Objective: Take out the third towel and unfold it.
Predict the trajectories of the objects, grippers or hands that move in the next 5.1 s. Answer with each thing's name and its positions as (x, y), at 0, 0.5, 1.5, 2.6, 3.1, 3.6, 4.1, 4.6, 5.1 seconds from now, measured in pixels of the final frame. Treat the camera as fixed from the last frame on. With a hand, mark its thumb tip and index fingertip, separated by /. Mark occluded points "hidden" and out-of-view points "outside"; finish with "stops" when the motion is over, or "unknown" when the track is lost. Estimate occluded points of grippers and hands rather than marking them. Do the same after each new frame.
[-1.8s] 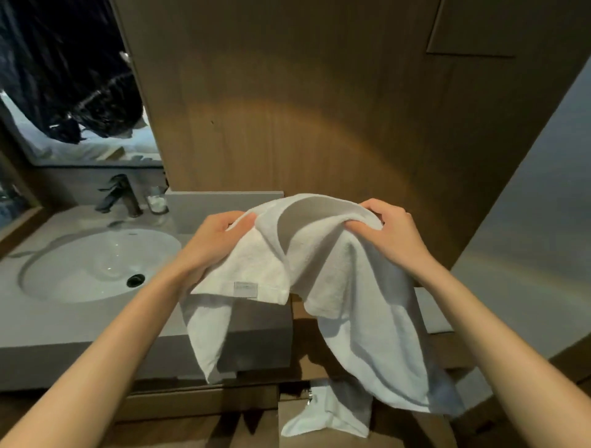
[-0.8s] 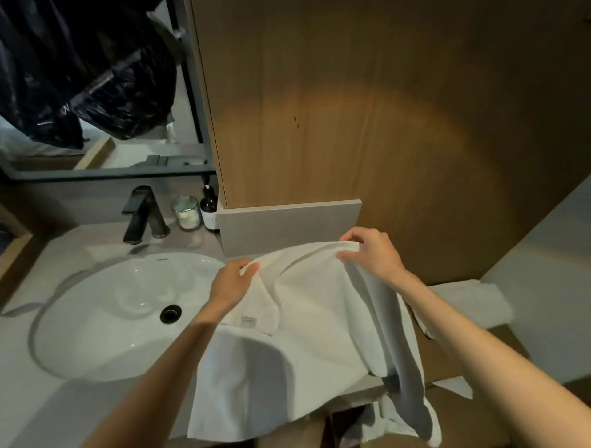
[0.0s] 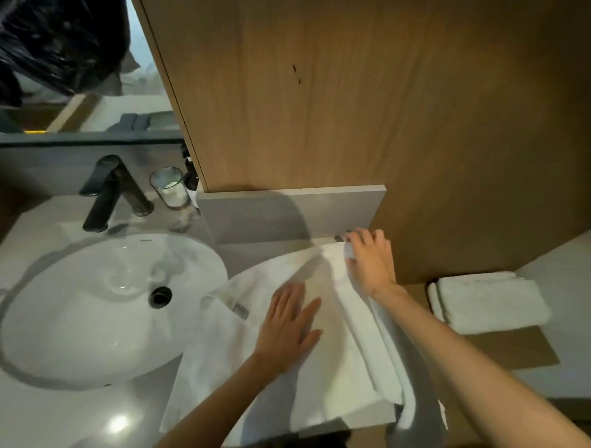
white towel with small label: (319, 346) (301, 337) (301, 346) (309, 337) (314, 327) (317, 335) (294, 311) (289, 299) (287, 301)
left hand: (320, 327)/(318, 301) (274, 265)/(263, 245) (313, 357)/(304, 308) (320, 336)/(295, 297) (312, 323)/(300, 270) (307, 321)/(322, 304) (367, 333)/(352, 293) (317, 310)/(320, 325) (316, 311)/(314, 329)
right hand: (350, 257)/(345, 238) (331, 280)/(326, 261) (411, 337)/(413, 341) (403, 256)/(400, 251) (382, 304)/(379, 300) (404, 379)/(392, 361) (383, 291)/(369, 289) (370, 301)/(370, 305) (353, 332)/(353, 314)

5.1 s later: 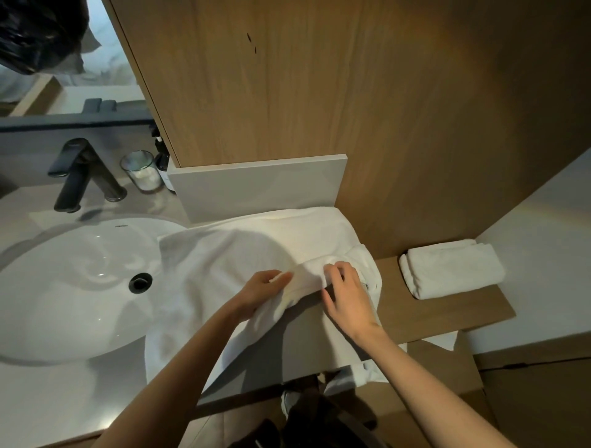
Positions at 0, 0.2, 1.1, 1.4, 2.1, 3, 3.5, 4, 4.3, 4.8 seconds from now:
white towel with small label: (263, 266) (261, 267) (287, 286) (287, 295) (271, 308) (264, 306) (286, 304) (301, 304) (287, 306) (255, 316)
left hand: (290, 271)/(290, 289) (290, 274)/(291, 288) (299, 287)/(294, 280) (294, 306)/(295, 282) (258, 360)/(252, 299) (179, 249)/(159, 236) (265, 231)/(259, 254) (280, 259)/(281, 259) (254, 249)/(253, 246) (225, 268)/(219, 280)
right hand: (326, 289)/(325, 273) (331, 283)/(326, 270) (412, 281)/(404, 275) (414, 348)/(399, 340) (313, 347)/(309, 313) (309, 329)/(293, 272) (300, 316)/(296, 266) (340, 276)/(338, 273) (316, 276)/(313, 277) (262, 289)/(253, 281)

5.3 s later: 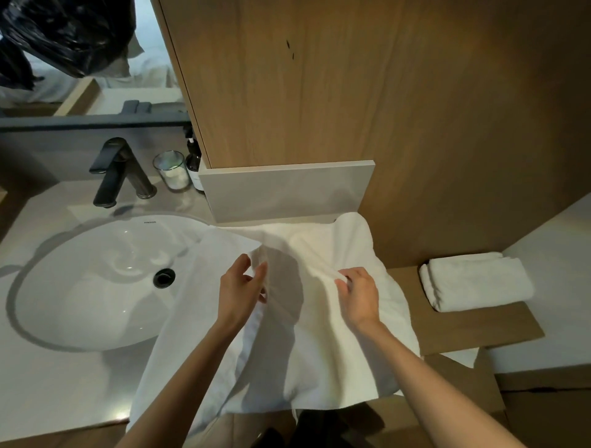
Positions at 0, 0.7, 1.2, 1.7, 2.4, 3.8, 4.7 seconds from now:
white towel with small label: (282, 319) (276, 319) (274, 317) (278, 319) (264, 353) outside outside
left hand: (265, 262)/(261, 272) (278, 274)/(269, 284) (277, 276)/(266, 288) (277, 260)/(274, 261) (310, 294)/(305, 277) (348, 396)/(330, 363) (201, 426)/(230, 407)
right hand: (342, 279)/(338, 275) (322, 290)/(317, 278) (316, 238)/(327, 224) (322, 236)/(327, 252) (309, 282)/(300, 274) outside (518, 385)/(496, 374)

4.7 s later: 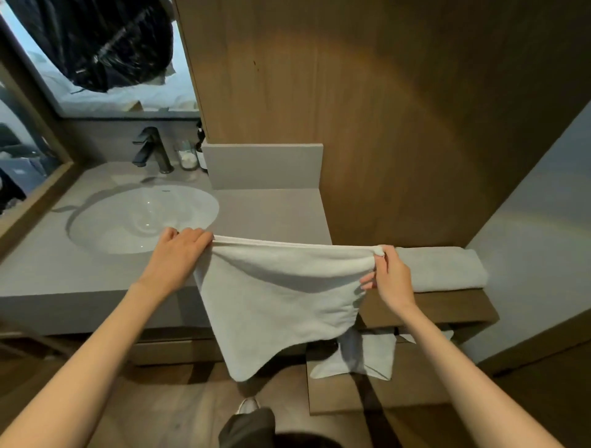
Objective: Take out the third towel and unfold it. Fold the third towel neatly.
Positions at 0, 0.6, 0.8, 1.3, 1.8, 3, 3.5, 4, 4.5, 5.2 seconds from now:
white towel with small label: (282, 296) (271, 256) (271, 252) (275, 250) (276, 249) (273, 249) (274, 246) (271, 245) stops
left hand: (181, 263)/(199, 249) (190, 198)/(206, 188) (204, 187)/(212, 185) (215, 199)/(221, 189) (261, 206)/(260, 197) (238, 219)/(239, 206) (256, 239)/(252, 226) (228, 241)/(227, 227) (239, 246)/(235, 230) (245, 256)/(244, 239)
right hand: (380, 253)/(371, 252) (347, 195)/(343, 194) (336, 189)/(335, 189) (327, 192)/(327, 193) (270, 204)/(274, 198) (300, 222)/(303, 210) (265, 240)/(268, 229) (302, 241)/(306, 226) (286, 248)/(291, 232) (286, 260)/(284, 243)

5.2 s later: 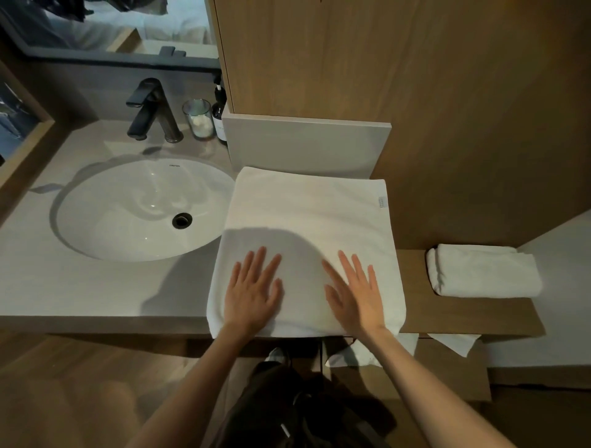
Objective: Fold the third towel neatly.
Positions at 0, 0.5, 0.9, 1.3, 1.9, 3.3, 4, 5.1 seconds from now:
white towel with small label: (309, 251) (311, 250) (311, 250) (312, 254) (336, 262) (379, 120) (341, 253) (330, 262)
left hand: (278, 280)/(277, 253) (265, 334)/(266, 293) (229, 331)/(264, 296) (236, 326)/(251, 303) (320, 304)/(318, 295) (259, 21)/(281, 11) (261, 201)/(265, 201) (258, 230)/(253, 235)
right hand: (329, 286)/(327, 260) (340, 322)/(332, 290) (356, 334)/(325, 291) (387, 330)/(340, 300) (332, 328)/(331, 287) outside (473, 287)/(462, 290) (424, 313)/(416, 326)

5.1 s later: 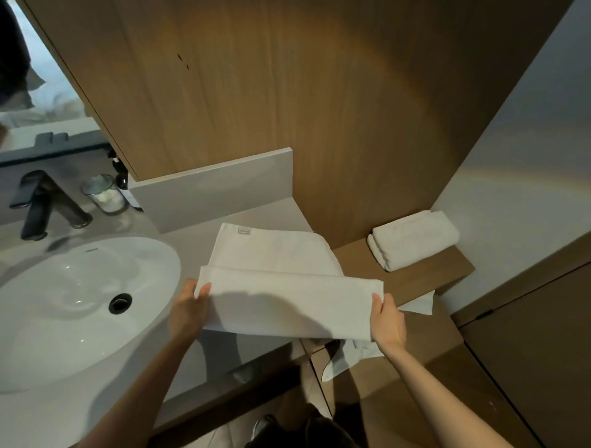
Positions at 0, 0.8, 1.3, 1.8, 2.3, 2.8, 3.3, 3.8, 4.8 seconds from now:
white towel with small label: (284, 285) (284, 288) (284, 286) (273, 284) (249, 280) (248, 282) (247, 297) (243, 291) (242, 265)
left hand: (205, 283)/(201, 289) (202, 293)/(196, 298) (278, 310)/(274, 286) (243, 315)/(235, 286) (246, 309)/(235, 282) (219, 324)/(204, 296) (224, 392)/(209, 326) (176, 352)/(183, 336) (160, 270)/(156, 280)
right hand: (377, 296)/(376, 309) (377, 311)/(379, 314) (290, 317)/(297, 294) (291, 311)/(296, 280) (250, 301)/(251, 277) (293, 297)/(292, 270) (307, 348)/(286, 301) (316, 294)/(309, 298) (314, 234)/(317, 231)

